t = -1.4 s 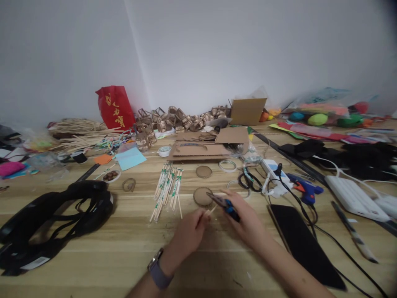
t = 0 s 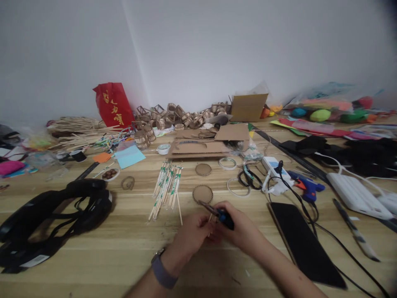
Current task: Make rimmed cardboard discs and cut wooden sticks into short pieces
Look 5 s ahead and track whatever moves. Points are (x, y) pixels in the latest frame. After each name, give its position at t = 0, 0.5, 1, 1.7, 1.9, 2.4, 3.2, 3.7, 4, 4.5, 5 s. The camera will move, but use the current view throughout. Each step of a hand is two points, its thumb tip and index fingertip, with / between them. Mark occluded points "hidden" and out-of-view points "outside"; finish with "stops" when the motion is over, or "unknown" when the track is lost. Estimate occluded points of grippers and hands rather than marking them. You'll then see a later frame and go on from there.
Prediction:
blue-handled pliers: (218, 214) (214, 218) (210, 223) (216, 219) (229, 206) (226, 207) (224, 206) (210, 210) (201, 215) (199, 215) (206, 218)
rimmed cardboard disc: (202, 195) (202, 195) (202, 195) (202, 195) (202, 195) (202, 195) (202, 183) stops
long wooden stick: (179, 207) (179, 207) (179, 207) (179, 207) (183, 238) (184, 238) (184, 240) (182, 202) (167, 213) (165, 196) (172, 195)
left hand: (221, 221)/(218, 229) (215, 217)/(217, 220) (215, 226)/(219, 223) (207, 211)/(208, 220) (192, 202)/(193, 210) (198, 211)/(202, 215) (189, 204)/(188, 206) (175, 214)/(179, 209) (170, 205)/(168, 211) (167, 192)/(167, 197) (178, 191)/(177, 197)
right hand: (217, 224)/(213, 213) (213, 230)/(207, 198) (214, 235)/(205, 204) (213, 228)/(209, 201) (220, 212)/(217, 196) (220, 212)/(216, 200) (222, 212)/(217, 206) (220, 218)/(211, 210) (214, 213)/(205, 210) (210, 213)/(204, 210) (216, 221)/(210, 217)

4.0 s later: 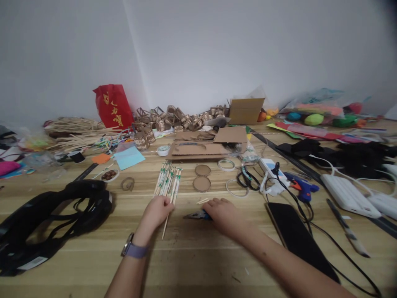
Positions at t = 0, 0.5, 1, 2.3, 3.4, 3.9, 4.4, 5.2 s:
blue-handled pliers: (201, 215) (199, 215) (206, 218) (227, 204) (227, 204) (228, 204) (225, 207) (222, 208)
long wooden stick: (168, 214) (166, 196) (174, 195) (215, 195) (214, 195) (215, 194) (205, 193) (193, 191)
left hand: (171, 206)/(168, 212) (168, 192)/(167, 198) (179, 192)/(177, 197) unknown
right hand: (214, 213)/(205, 211) (210, 213)/(204, 210) (216, 221)/(210, 217) (217, 208)/(218, 205) (217, 208)/(219, 204) (217, 207)/(220, 201) (213, 212)/(215, 202) (210, 218)/(213, 202)

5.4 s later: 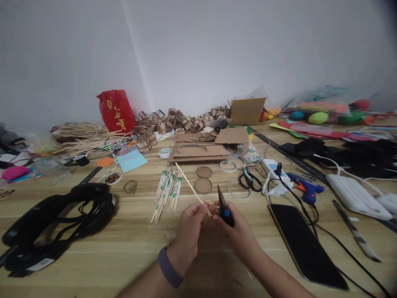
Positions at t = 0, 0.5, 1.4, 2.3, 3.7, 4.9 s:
blue-handled pliers: (224, 209) (227, 210) (228, 211) (220, 222) (215, 223) (212, 222)
long wooden stick: (194, 190) (202, 186) (204, 189) (205, 182) (210, 203) (210, 204)
left hand: (210, 204)/(214, 209) (217, 204)/(220, 210) (218, 202)/(221, 206) (218, 202)/(221, 207) (210, 223)/(209, 234) (208, 224)/(203, 232)
right hand: (213, 214)/(215, 205) (214, 211)/(217, 206) (214, 212)/(217, 205) (217, 229)/(211, 222) (231, 246)/(219, 241) (212, 232)/(205, 234)

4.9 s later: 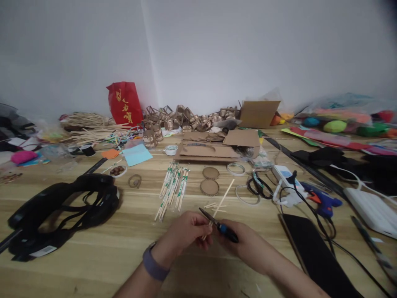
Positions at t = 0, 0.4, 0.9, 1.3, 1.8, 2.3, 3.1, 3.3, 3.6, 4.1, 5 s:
blue-handled pliers: (221, 227) (224, 227) (226, 226) (226, 227) (226, 227) (241, 212) (224, 210) (232, 208) (224, 217) (220, 222) (234, 219)
long wooden stick: (219, 208) (223, 207) (224, 208) (225, 210) (225, 210) (222, 196) (246, 204) (246, 198) (235, 207) (212, 206) (210, 202)
left hand: (217, 229)/(210, 237) (219, 225)/(214, 230) (220, 223)/(218, 229) (220, 223)/(218, 231) (220, 223)/(217, 230) (206, 214)/(205, 221) (209, 222)/(212, 228) (207, 211)/(210, 217) (221, 220)/(221, 225) (218, 215)/(219, 225) (215, 213)/(214, 217)
right hand: (221, 237)/(213, 239) (230, 247)/(218, 241) (238, 252)/(222, 240) (240, 252)/(225, 242) (228, 242)/(219, 239) (235, 217)/(231, 213) (226, 217)/(224, 216) (229, 213)/(226, 209) (222, 225)/(216, 211) (218, 235)/(210, 213) (231, 230)/(227, 227)

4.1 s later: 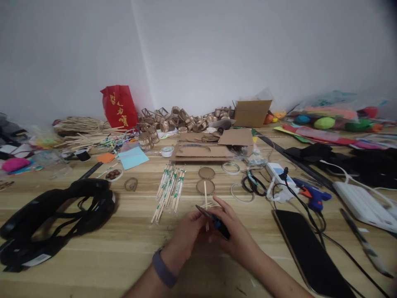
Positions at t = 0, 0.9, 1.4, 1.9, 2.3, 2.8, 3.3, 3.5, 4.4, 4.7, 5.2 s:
blue-handled pliers: (215, 221) (228, 217) (227, 225) (225, 226) (226, 227) (226, 228) (224, 227) (222, 226) (223, 224) (222, 224) (234, 210)
long wooden stick: (207, 205) (204, 201) (215, 208) (219, 214) (219, 214) (220, 215) (219, 215) (218, 214) (217, 212) (216, 212) (204, 191)
left hand: (212, 214)/(214, 224) (209, 212)/(209, 216) (217, 221)/(216, 229) (220, 226)/(220, 236) (221, 226)/(222, 237) (221, 228)/(221, 240) (219, 228)/(215, 239) (218, 227)/(214, 236) (216, 220)/(213, 235) (214, 220)/(211, 236) (198, 203)/(201, 212)
right hand: (213, 234)/(205, 213) (225, 228)/(221, 225) (229, 238)/(223, 238) (231, 242)/(223, 241) (234, 244)/(224, 242) (234, 245)/(226, 242) (227, 240)/(219, 241) (225, 239)/(216, 236) (227, 238)/(219, 236) (223, 235)/(215, 236) (229, 218)/(229, 220)

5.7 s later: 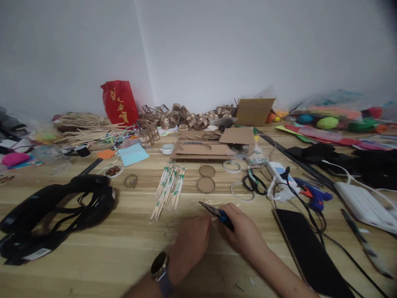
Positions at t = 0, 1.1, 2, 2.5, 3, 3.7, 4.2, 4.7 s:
blue-handled pliers: (219, 214) (220, 218) (220, 217) (230, 213) (240, 219) (228, 219) (235, 234) hidden
long wooden stick: hidden hidden (208, 206) (207, 210) (207, 211) (207, 211) (216, 226) (218, 228)
left hand: (208, 222)/(211, 224) (209, 214)/(213, 216) (218, 217)/(221, 222) (213, 215)/(213, 216) (213, 216)/(211, 218) (215, 217)/(214, 220) (220, 233)/(222, 237) (222, 237)/(224, 240)
right hand: (224, 222)/(218, 219) (223, 227)/(215, 213) (216, 228)/(214, 206) (224, 224)/(221, 221) (233, 237)/(232, 224) (221, 234)/(221, 225) (244, 256)/(234, 250) unknown

